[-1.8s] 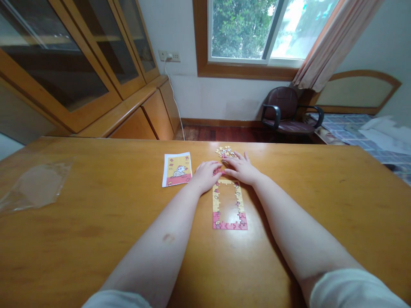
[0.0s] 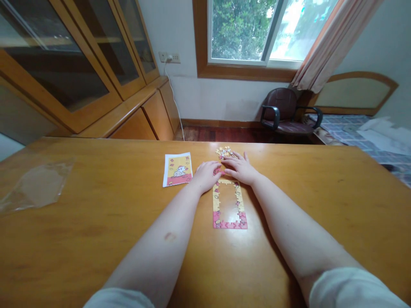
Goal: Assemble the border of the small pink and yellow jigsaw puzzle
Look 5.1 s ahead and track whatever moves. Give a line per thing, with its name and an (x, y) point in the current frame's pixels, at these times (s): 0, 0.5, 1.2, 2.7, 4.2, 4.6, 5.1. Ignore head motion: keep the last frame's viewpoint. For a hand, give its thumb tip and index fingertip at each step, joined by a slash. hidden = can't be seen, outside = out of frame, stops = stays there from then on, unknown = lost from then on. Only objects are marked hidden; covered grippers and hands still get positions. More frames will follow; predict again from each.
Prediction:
right hand: (223, 170)/(221, 162) (221, 171)/(218, 161) (228, 161)/(223, 156) (245, 162)/(240, 163) (231, 162)/(230, 161) (237, 161)/(232, 160) (241, 160)/(235, 160)

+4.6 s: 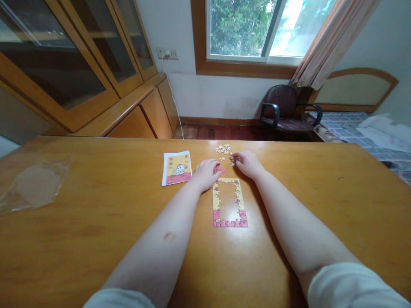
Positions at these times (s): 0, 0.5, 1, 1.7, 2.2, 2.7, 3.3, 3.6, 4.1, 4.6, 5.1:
right hand: (237, 160)/(232, 158) (241, 158)/(235, 158) (254, 152)/(249, 154) (248, 152)/(252, 164) (250, 147)/(251, 155) (241, 152)/(240, 156) (230, 163)/(227, 162) (230, 163)/(226, 164) (227, 163)/(225, 165) (232, 157)/(230, 159) (223, 166)/(222, 155)

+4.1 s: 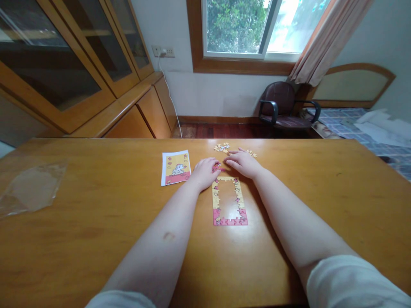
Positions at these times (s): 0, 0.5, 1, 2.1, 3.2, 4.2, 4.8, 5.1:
right hand: (226, 162)/(224, 164) (231, 155)/(229, 157) (222, 164)/(221, 153) (230, 153)/(232, 156) (220, 156)/(220, 150) (233, 178)/(231, 167) (222, 160)/(220, 152) (216, 156)/(212, 148)

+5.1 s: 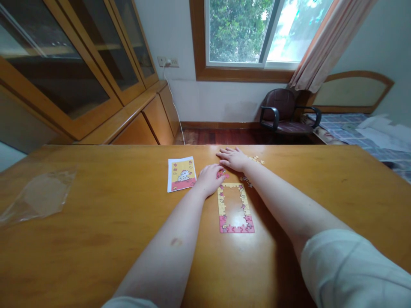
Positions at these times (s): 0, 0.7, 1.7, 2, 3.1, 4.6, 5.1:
left hand: (224, 176)/(225, 169) (224, 176)/(224, 169) (224, 175)/(224, 170) (224, 175)/(224, 169) (212, 167)/(216, 165) (227, 179)/(229, 169) (234, 187)/(238, 177)
right hand: (220, 162)/(216, 154) (250, 163)/(242, 160) (259, 171)/(260, 162) (258, 169)/(260, 160) (245, 184)/(241, 181) (247, 180)/(244, 178) (242, 184)/(238, 179)

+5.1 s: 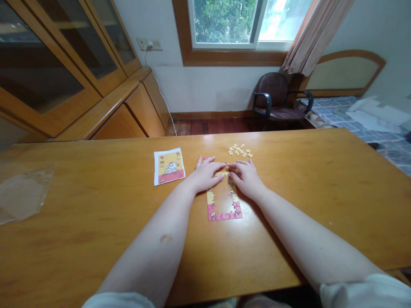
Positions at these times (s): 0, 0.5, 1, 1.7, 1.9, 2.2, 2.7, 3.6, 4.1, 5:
left hand: (224, 176)/(227, 166) (226, 175)/(228, 167) (213, 163)/(217, 159) (212, 163)/(215, 160) (212, 163)/(215, 159) (212, 163)/(215, 159) (210, 162)/(214, 158) (209, 161)/(213, 157) (209, 161)/(213, 157) (207, 157)/(210, 155)
right hand: (231, 173)/(228, 168) (229, 174)/(227, 162) (230, 172)/(226, 169) (240, 168)/(239, 169) (236, 170)/(235, 172) (239, 168)/(237, 167) (236, 171)/(234, 172) (236, 179)/(237, 174) (239, 180)/(239, 179) (240, 183)/(241, 181)

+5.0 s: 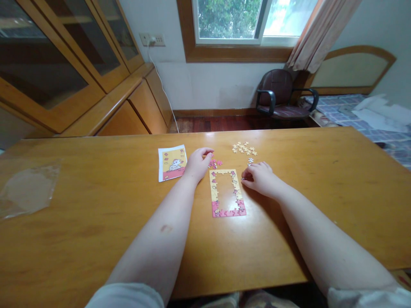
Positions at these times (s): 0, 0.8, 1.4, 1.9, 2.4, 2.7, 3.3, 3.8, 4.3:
pink and white puzzle piece: (244, 178) (227, 190) (222, 200) (219, 201) (219, 203) stops
right hand: (243, 180)/(245, 179) (230, 191)/(228, 191) (222, 204)/(221, 201) (221, 204)/(219, 199) (222, 206)/(221, 202) (223, 206)/(220, 202) (223, 206)/(222, 205) (224, 205)/(223, 206) (225, 205)/(225, 208)

